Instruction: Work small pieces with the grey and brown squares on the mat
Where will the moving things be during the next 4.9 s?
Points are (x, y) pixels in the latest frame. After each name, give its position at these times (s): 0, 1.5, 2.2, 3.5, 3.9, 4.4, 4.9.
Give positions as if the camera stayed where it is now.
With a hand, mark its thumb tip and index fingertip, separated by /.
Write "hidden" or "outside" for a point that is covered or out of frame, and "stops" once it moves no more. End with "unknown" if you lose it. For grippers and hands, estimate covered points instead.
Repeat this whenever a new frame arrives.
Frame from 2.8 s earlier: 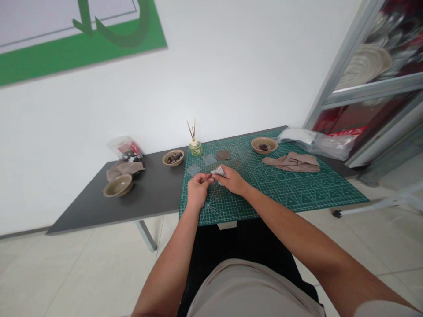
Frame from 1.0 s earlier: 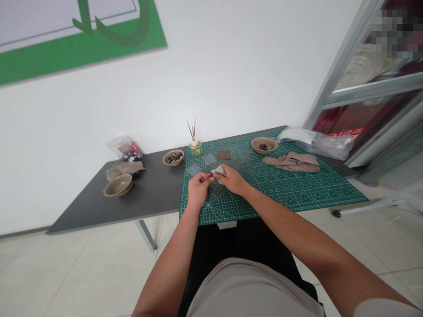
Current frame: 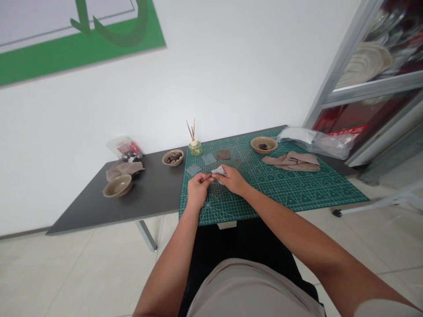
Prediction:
grey sandpaper square: (218, 172) (217, 173) (216, 172) (216, 172) (209, 174) stops
right hand: (213, 176)/(220, 177) (215, 174)/(214, 176) (215, 175)/(212, 176) (218, 172)/(209, 168) (215, 179)/(204, 173) stops

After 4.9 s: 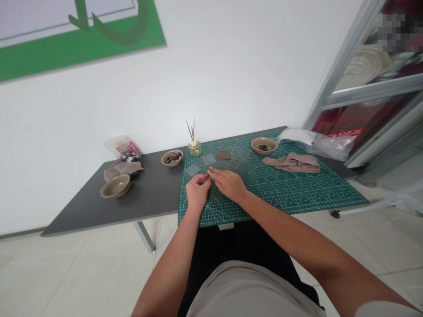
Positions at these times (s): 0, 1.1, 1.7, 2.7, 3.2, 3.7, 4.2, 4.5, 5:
grey sandpaper square: (211, 175) (212, 176) (215, 172) (214, 173) (216, 171) (218, 171) (210, 176) (213, 174) (209, 175)
right hand: (215, 180)/(205, 173) (216, 180)/(207, 170) (219, 175)/(210, 164) (218, 177)/(207, 166) (220, 174)/(211, 163) (221, 171)/(214, 162) (216, 180)/(205, 172) stops

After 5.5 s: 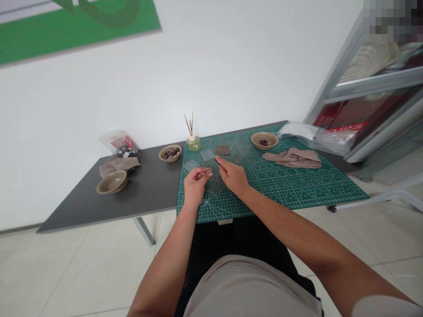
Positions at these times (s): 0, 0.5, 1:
grey sandpaper square: (218, 165) (218, 164) (209, 171)
right hand: (221, 167)/(214, 157) (222, 166)/(215, 156) (216, 175)/(205, 166)

